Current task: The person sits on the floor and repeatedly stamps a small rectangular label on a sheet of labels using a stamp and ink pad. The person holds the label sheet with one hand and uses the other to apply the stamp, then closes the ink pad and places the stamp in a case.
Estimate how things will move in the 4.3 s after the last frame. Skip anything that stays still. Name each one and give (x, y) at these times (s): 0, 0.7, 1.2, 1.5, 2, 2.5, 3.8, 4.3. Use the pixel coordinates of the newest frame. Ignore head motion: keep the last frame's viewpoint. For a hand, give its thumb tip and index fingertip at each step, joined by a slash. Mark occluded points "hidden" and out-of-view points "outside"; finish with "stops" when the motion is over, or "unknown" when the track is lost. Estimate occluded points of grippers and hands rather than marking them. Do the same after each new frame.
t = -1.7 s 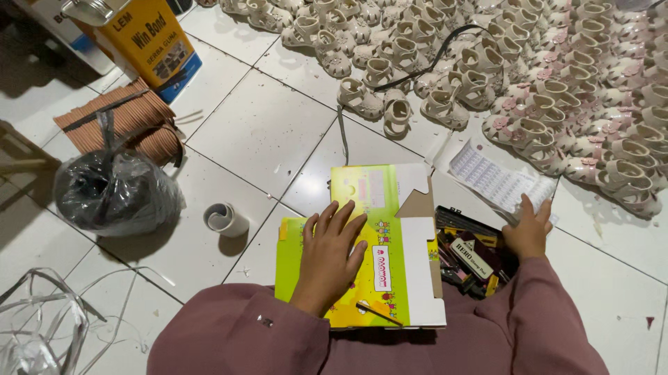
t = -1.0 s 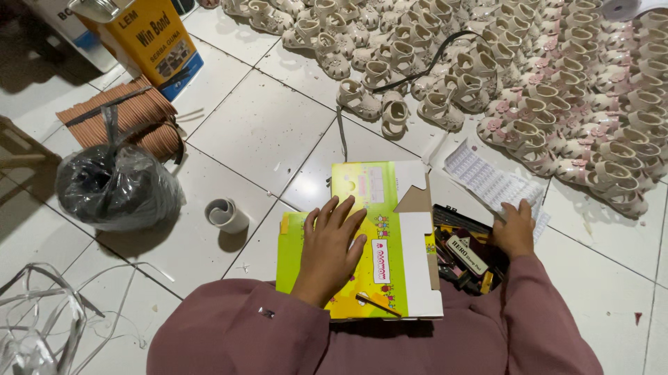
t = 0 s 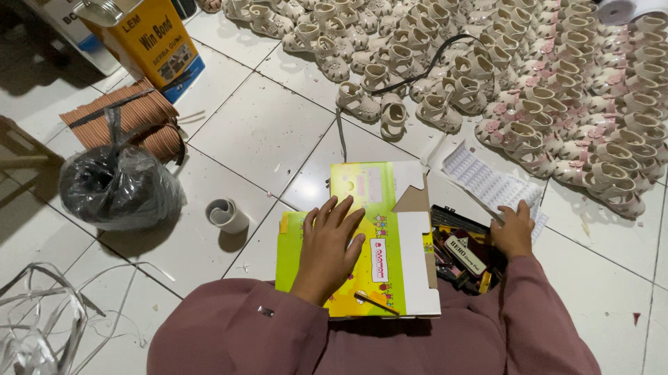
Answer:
right hand: (483, 211)/(491, 188) (483, 210)/(491, 187) (482, 206)/(492, 183) (481, 208)/(491, 186) (480, 206)/(490, 184) (480, 207)/(490, 185) (494, 194)/(509, 169) (506, 178)/(535, 155)

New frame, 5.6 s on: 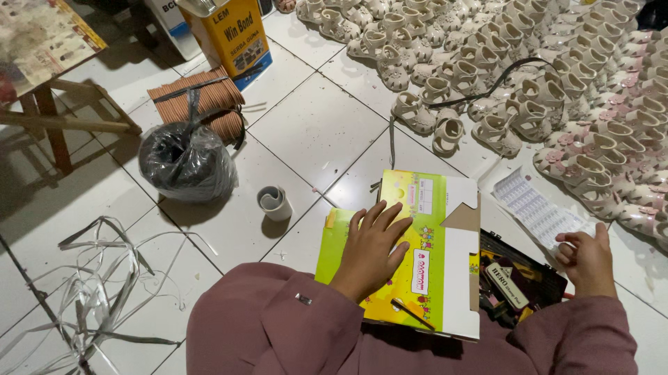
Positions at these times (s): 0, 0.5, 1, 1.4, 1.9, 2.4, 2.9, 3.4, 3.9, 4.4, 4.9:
right hand: (567, 222)/(606, 203) (568, 221)/(608, 205) (569, 225)/(612, 202) (568, 224)/(613, 201) (570, 224)/(617, 204) (571, 224)/(617, 204) (570, 224)/(614, 203) (565, 221)/(605, 200) (566, 191)/(571, 189) (561, 194)/(569, 203) (571, 204)/(571, 200)

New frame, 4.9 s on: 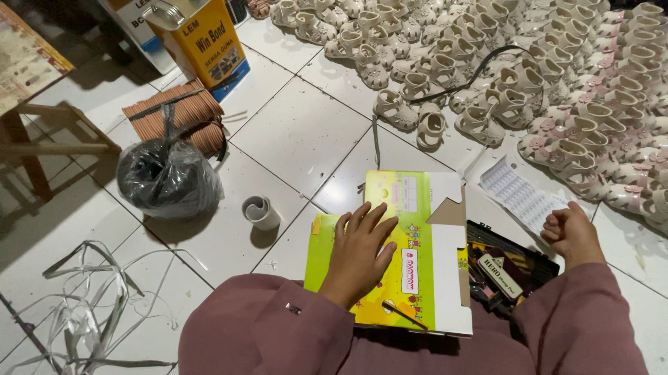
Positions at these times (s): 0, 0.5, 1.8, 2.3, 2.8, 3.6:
right hand: (557, 189)/(557, 185) (540, 191)/(552, 192) (541, 198)/(560, 188) (542, 194)/(549, 190) (549, 186)/(546, 197) (433, 296)/(440, 286)

